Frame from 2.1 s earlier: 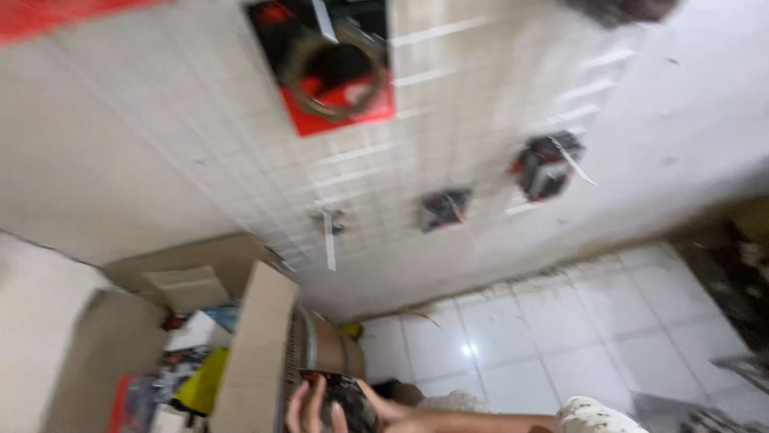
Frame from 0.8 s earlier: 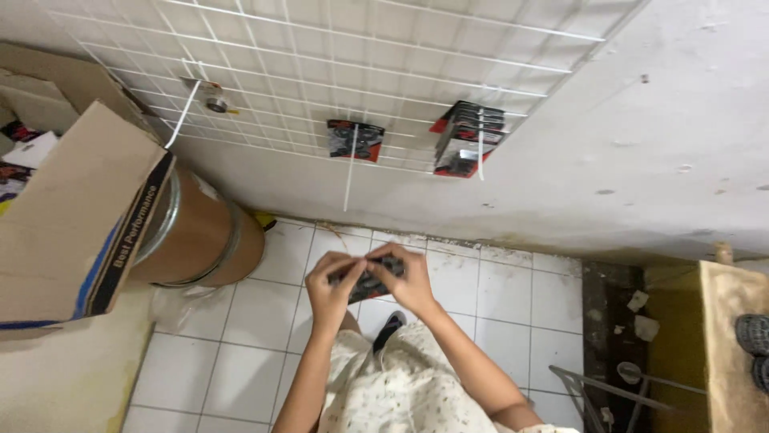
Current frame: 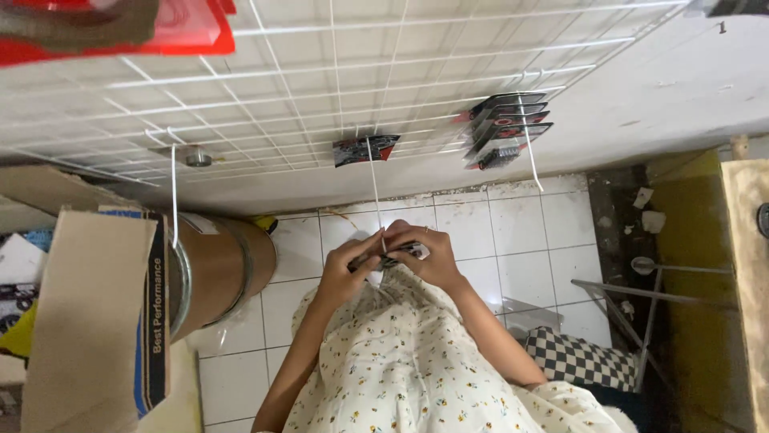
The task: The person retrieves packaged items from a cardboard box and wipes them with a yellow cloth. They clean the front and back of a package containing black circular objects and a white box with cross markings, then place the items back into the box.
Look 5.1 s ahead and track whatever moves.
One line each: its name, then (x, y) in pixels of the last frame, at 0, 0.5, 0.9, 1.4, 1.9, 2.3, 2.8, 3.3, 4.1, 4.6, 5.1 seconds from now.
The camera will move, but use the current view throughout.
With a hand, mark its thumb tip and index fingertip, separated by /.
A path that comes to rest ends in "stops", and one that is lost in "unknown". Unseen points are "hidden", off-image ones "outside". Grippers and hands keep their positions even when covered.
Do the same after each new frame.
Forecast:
black and orange oil seal pack: (387, 255) (362, 205) (351, 179) (345, 165) (345, 165) (345, 165) (345, 165) (345, 165) hidden hidden hidden
yellow cloth with black trim: (17, 333) (17, 333) (17, 333) (17, 333) (17, 333) (17, 333) (17, 333) outside outside outside outside
left hand: (378, 256)/(379, 231) (351, 182)/(345, 176) (338, 149)/(333, 146) (334, 206)/(332, 193) (277, 352)/(278, 343) outside outside outside outside unknown
right hand: (392, 250)/(394, 241) (390, 179)/(387, 172) (379, 143)/(382, 135) (398, 205)/(410, 181) (345, 340)/(343, 322) (365, 374)/(363, 359) (178, 383)/(173, 375) outside outside outside outside

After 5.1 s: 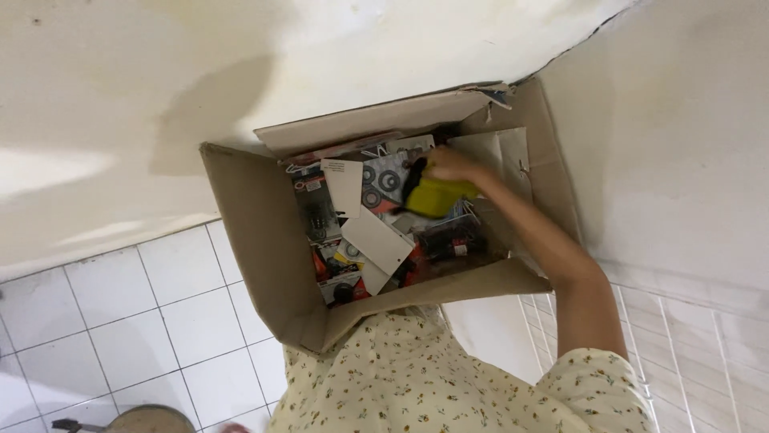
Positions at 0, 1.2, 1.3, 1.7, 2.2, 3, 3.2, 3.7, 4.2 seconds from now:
yellow cloth with black trim: (435, 192) (396, 254) (398, 253) (475, 198) (441, 206) (485, 185) (475, 183) (462, 218) (480, 204)
black and orange oil seal pack with white back: (430, 176) (430, 176) (430, 176) (430, 176) (430, 176) (417, 170) (417, 170) (420, 194) (415, 194)
black and orange oil seal pack: (387, 177) (387, 177) (387, 177) (387, 177) (386, 184) (385, 230) stops
left hand: (149, 410)/(142, 407) (285, 241)/(288, 242) (282, 242)/(286, 240) (287, 245)/(289, 244) (283, 245)/(287, 245) (284, 242)/(287, 241) stops
right hand: (422, 174)/(412, 161) (345, 283)/(343, 264) (352, 276)/(353, 269) (422, 194)/(437, 190) (405, 187)/(422, 189) (439, 171)/(438, 166) (448, 159)/(443, 156) (437, 199)/(440, 182) (444, 186)/(432, 182)

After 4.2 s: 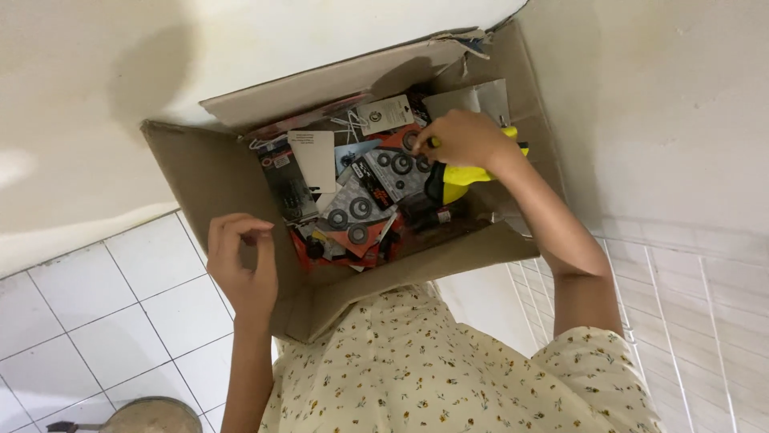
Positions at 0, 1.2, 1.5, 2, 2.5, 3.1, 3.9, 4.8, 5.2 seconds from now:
yellow cloth with black trim: (466, 172) (392, 248) (378, 274) (380, 271) (335, 276) (418, 204) (326, 258) (354, 226) (360, 229)
black and orange oil seal pack with white back: (398, 166) (341, 226) (312, 239) (322, 271) (299, 256) (280, 267) (283, 230) (321, 274) (320, 267)
left hand: (260, 227)/(266, 227) (347, 252)/(315, 191) (255, 218)/(299, 185) (286, 232)/(339, 204) (279, 252)/(338, 218) (253, 252)/(277, 217) (274, 240)/(315, 218) (297, 258)/(317, 234) (313, 246)/(315, 226)
right hand: (427, 156)/(415, 152) (352, 226)/(360, 136) (368, 214)/(368, 172) (408, 377)/(381, 309) (378, 282)/(389, 242) (432, 241)/(429, 213) (344, 323)/(347, 308) (375, 206)/(381, 187) (349, 253)/(364, 185)

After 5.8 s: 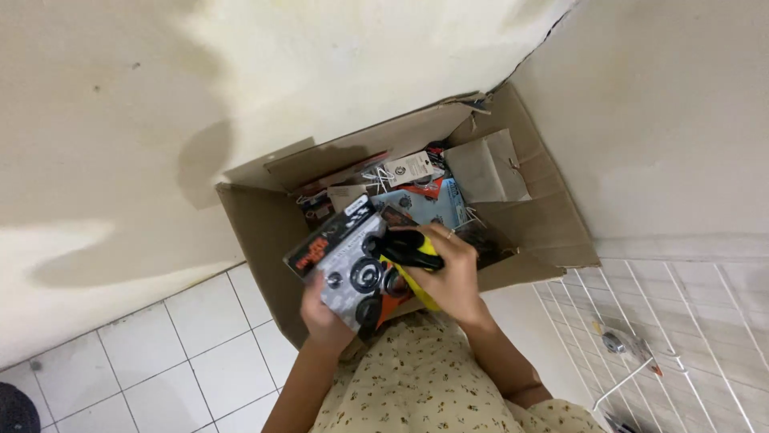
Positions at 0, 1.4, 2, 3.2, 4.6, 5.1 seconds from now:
yellow cloth with black trim: (411, 259) (402, 269) (399, 277) (396, 273) (413, 282) (389, 284)
black and orange oil seal pack with white back: (354, 267) (319, 265) (322, 265) (322, 256) (299, 254) (314, 258)
left hand: (316, 270)/(347, 249) (251, 264)/(326, 211) (256, 278)/(322, 207) (263, 261)/(328, 204) (218, 270)/(282, 197) (256, 269)/(314, 206)
right hand: (406, 260)/(411, 231) (394, 278)/(387, 249) (402, 302)/(378, 257) (383, 286)/(377, 242) (402, 286)/(393, 252) (394, 306)/(374, 261)

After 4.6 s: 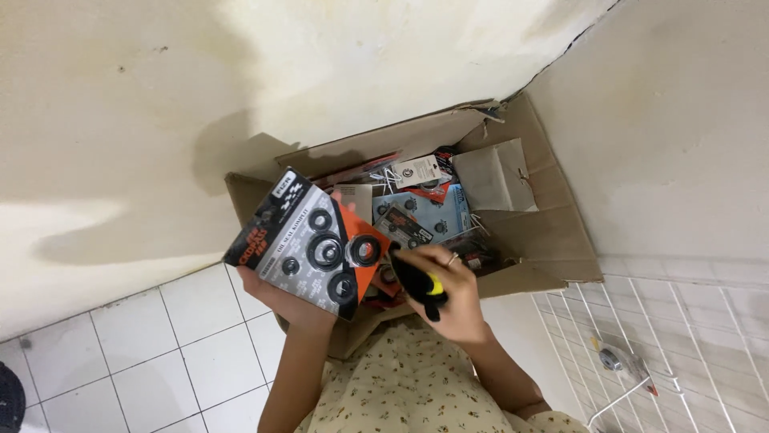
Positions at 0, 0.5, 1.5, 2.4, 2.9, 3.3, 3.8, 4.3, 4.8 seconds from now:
yellow cloth with black trim: (421, 283) (395, 283) (391, 280) (398, 273) (394, 287) (388, 291) (382, 301) (381, 303) (492, 264)
black and orange oil seal pack with white back: (310, 248) (325, 252) (328, 249) (341, 256) (333, 254) (334, 255) (330, 252) (330, 255) (346, 258)
left hand: (230, 258)/(296, 190) (268, 259)/(327, 201) (276, 253)/(329, 202) (279, 248)/(352, 204) (280, 247)/(345, 204) (283, 248)/(344, 205) (278, 250)/(332, 206) (278, 252)/(333, 208) (274, 230)/(339, 199)
right hand: (409, 286)/(403, 251) (399, 306)/(381, 259) (386, 299)/(379, 256) (398, 293)/(380, 247) (388, 314)/(373, 263) (382, 323)/(371, 270) (378, 330)/(365, 278) (374, 331)/(364, 278) (479, 263)/(490, 233)

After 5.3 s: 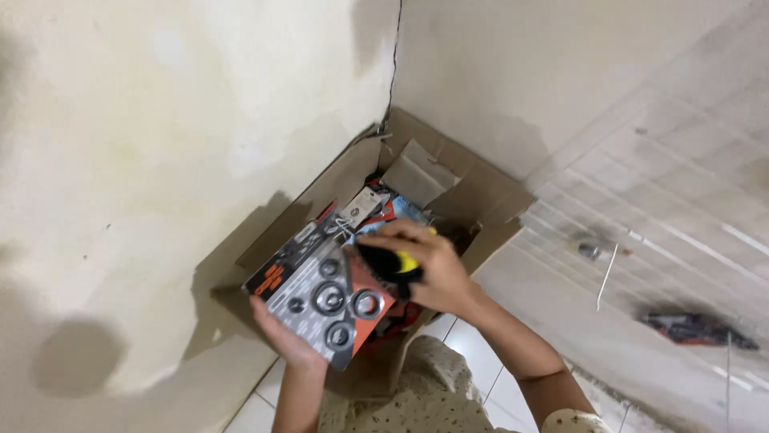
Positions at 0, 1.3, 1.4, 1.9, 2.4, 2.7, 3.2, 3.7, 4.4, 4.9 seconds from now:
yellow cloth with black trim: (394, 262) (393, 205) (398, 209) (344, 262) (357, 254) (362, 287) (368, 296) (379, 336) (367, 315) (368, 306)
black and orange oil seal pack with white back: (321, 298) (354, 287) (357, 288) (358, 303) (362, 312) (364, 313) (357, 312) (305, 306) (291, 301) (283, 303)
left hand: (251, 300)/(279, 266) (291, 282)/(342, 246) (294, 290)/(339, 254) (304, 290)/(341, 263) (312, 301)/(355, 281) (315, 305)/(357, 288) (321, 302)/(356, 284) (261, 337)/(294, 269) (247, 333)/(273, 264) (233, 340)/(259, 266)
right hand: (400, 281)/(368, 238) (399, 211)/(378, 188) (391, 218)/(374, 192) (346, 271)/(323, 274) (363, 258)/(334, 254) (372, 295)/(338, 292) (388, 303)/(346, 287) (393, 337)/(356, 338) (398, 319)/(342, 319) (390, 318)/(340, 296)

